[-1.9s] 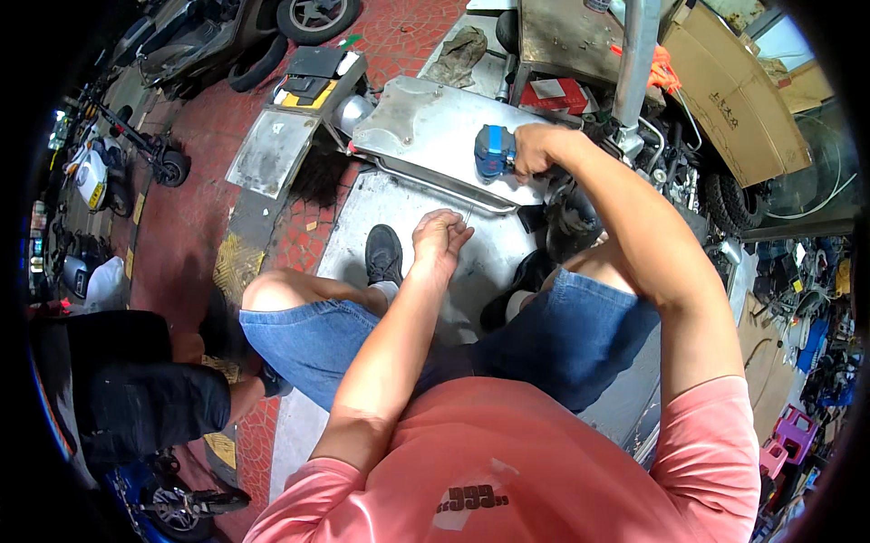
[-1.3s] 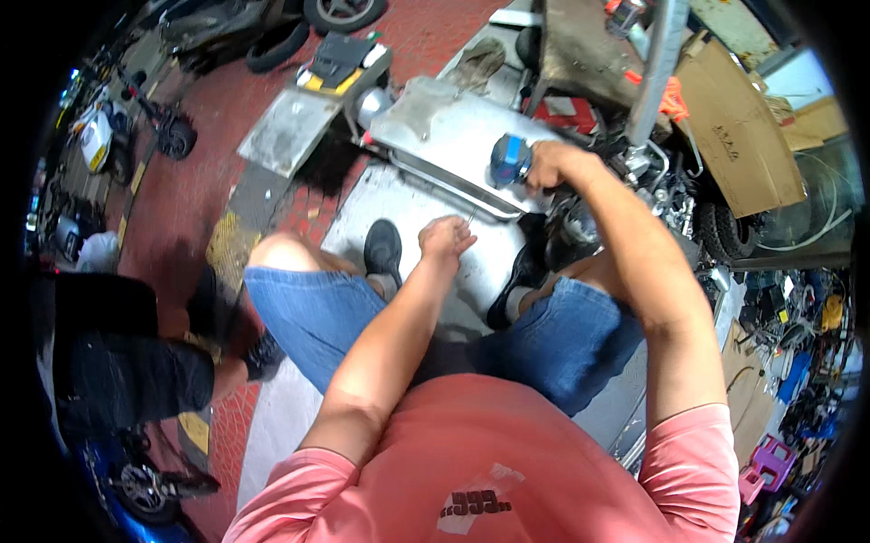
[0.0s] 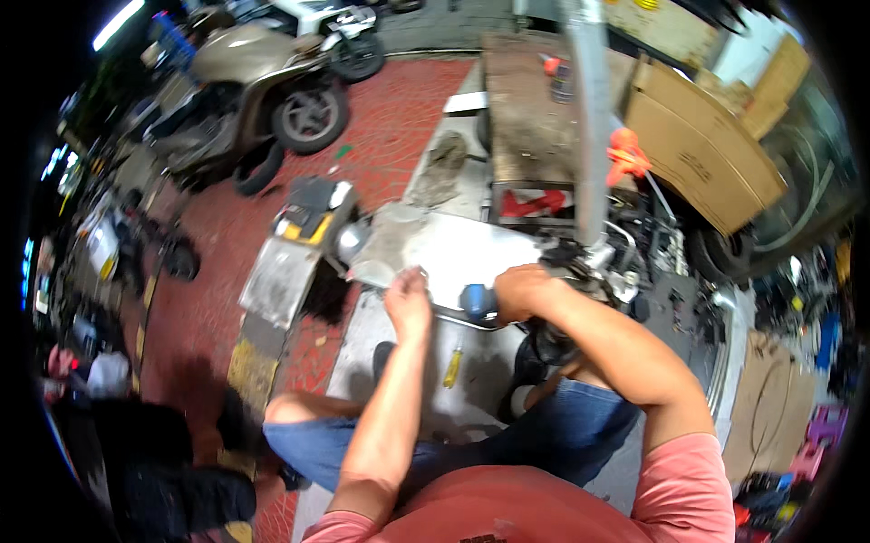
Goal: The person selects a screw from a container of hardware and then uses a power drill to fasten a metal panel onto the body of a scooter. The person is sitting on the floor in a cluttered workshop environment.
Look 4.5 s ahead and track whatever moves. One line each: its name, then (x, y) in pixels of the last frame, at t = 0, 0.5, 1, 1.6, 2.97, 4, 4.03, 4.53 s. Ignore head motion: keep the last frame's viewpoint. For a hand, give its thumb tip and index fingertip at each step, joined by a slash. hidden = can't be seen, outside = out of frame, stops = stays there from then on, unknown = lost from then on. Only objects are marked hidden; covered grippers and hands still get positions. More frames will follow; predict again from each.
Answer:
blue cordless power drill: (478, 303) (474, 304) (453, 308) (475, 292) (485, 283) (490, 281) stops
left hand: (426, 269)/(429, 266) (556, 193)/(562, 181) (535, 166)/(534, 154) (517, 147)/(511, 144) (464, 315)/(467, 313) stops
right hand: (511, 316)/(521, 301) (510, 319)/(507, 307) (498, 318)/(495, 305) (509, 312)/(509, 304) (508, 310)/(519, 290) stops

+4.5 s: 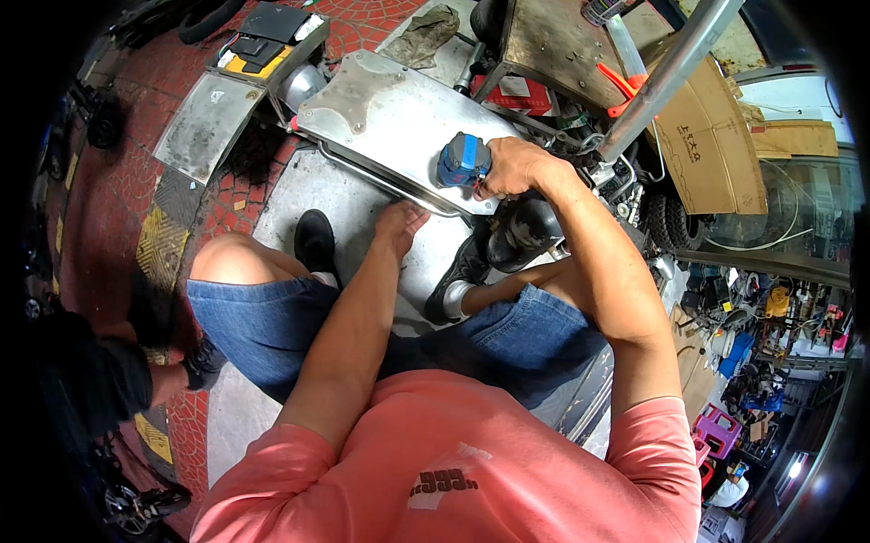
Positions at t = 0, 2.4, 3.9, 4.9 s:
left hand: (411, 201)/(413, 196) (411, 187)/(418, 191) (398, 250)/(399, 253) (389, 222)/(384, 219)

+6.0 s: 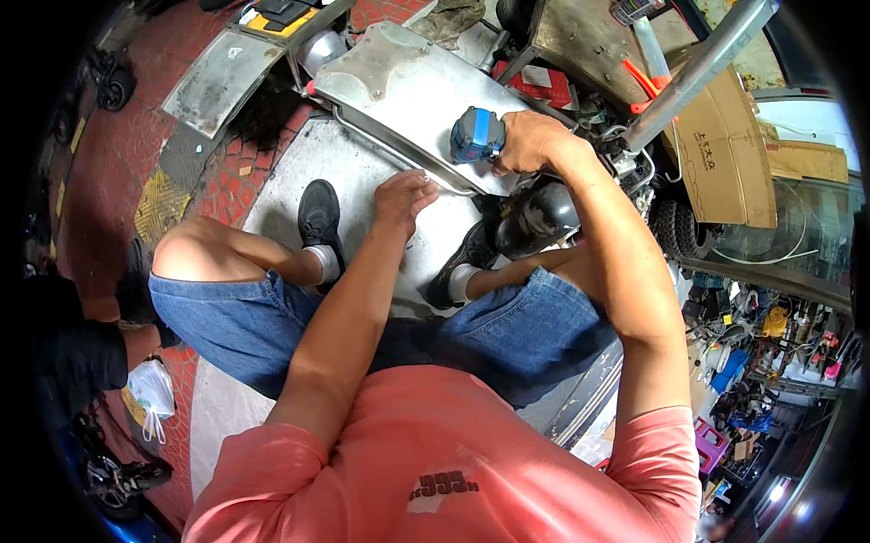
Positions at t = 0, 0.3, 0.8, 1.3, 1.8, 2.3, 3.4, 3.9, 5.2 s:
blue cordless power drill: (478, 136) (478, 135) (479, 136) (481, 137) (487, 137) (491, 137) (492, 137) (496, 152) (500, 145)
left hand: (420, 180)/(423, 173) (420, 181)/(422, 174) (425, 187)/(425, 181) (405, 175)/(417, 176) (413, 163)/(433, 163) (418, 160)/(432, 164) (421, 157)/(442, 158) stops

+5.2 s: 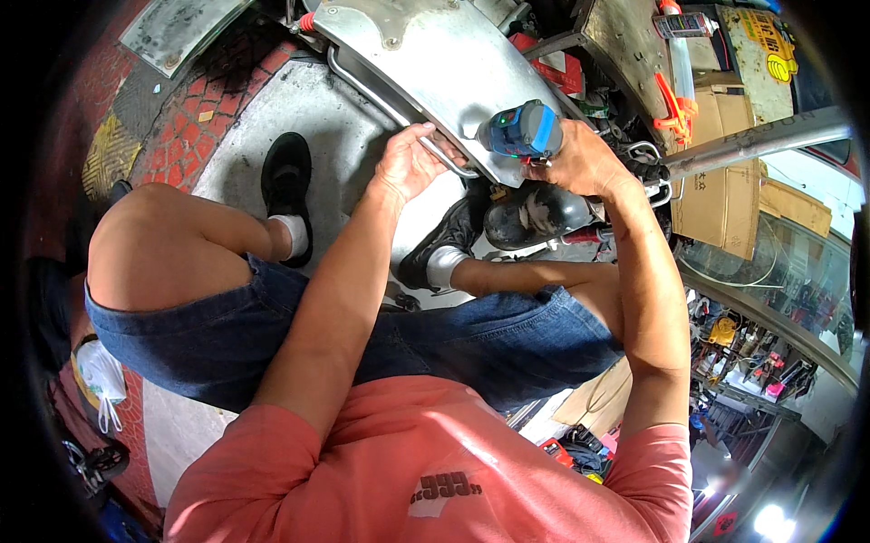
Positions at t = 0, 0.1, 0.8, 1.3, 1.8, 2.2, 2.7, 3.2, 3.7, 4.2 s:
right hand: (529, 170)/(543, 149) (531, 167)/(546, 147) (535, 170)/(554, 149) (532, 174)/(555, 153) (530, 174)/(543, 153) (524, 167)/(527, 149) (532, 173)/(536, 152) (525, 174)/(530, 147) (529, 173)/(536, 149) (523, 173)/(523, 149)

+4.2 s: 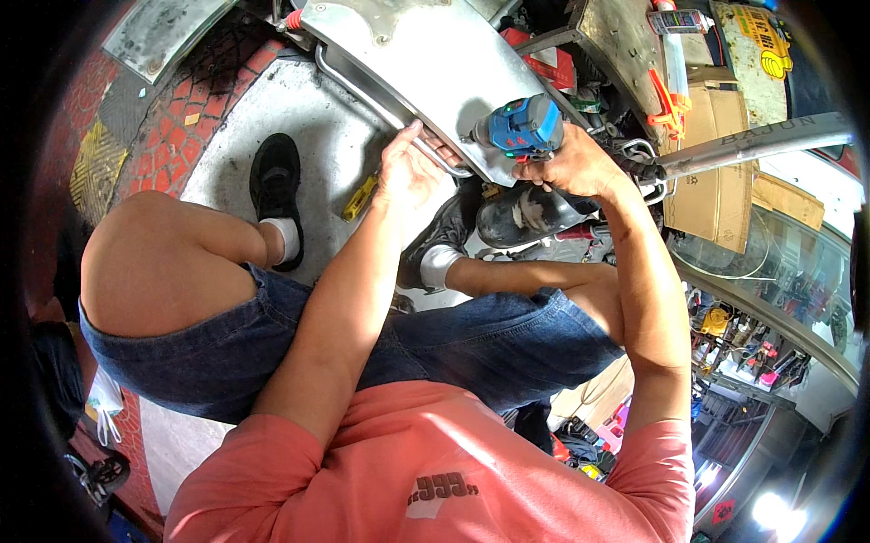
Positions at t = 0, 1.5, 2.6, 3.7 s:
left hand: (415, 118)/(431, 124) (423, 128)/(440, 135) (431, 132)/(442, 144) (430, 131)/(444, 143)
right hand: (518, 173)/(517, 148) (516, 172)/(531, 157) (525, 173)/(538, 151) (511, 174)/(518, 155)

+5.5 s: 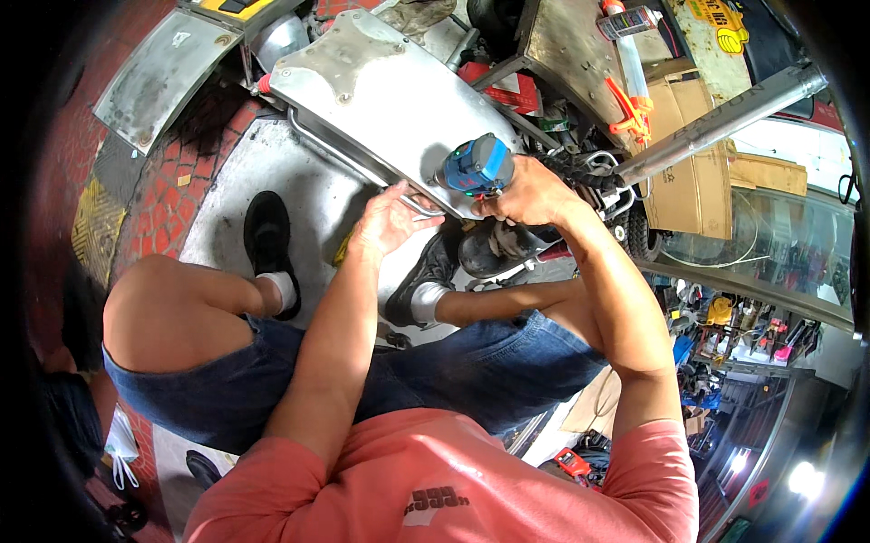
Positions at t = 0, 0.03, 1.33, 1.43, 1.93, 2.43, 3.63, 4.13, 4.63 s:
blue cordless power drill: (477, 167) (477, 165) (458, 160) (457, 159) (464, 162) (461, 159) (467, 160) stops
left hand: (400, 180)/(418, 185) (399, 180)/(418, 186) (381, 173)/(397, 168) (378, 172)/(397, 168) (382, 178)/(404, 168) (392, 177)/(408, 166) (394, 179)/(419, 176) (377, 180)/(401, 181) (350, 214)/(355, 206)
right hand: (480, 211)/(493, 197) (481, 211)/(494, 198) (477, 204)/(488, 187) (477, 202)/(488, 184) (468, 212)/(490, 195) (470, 204)/(497, 184) stops

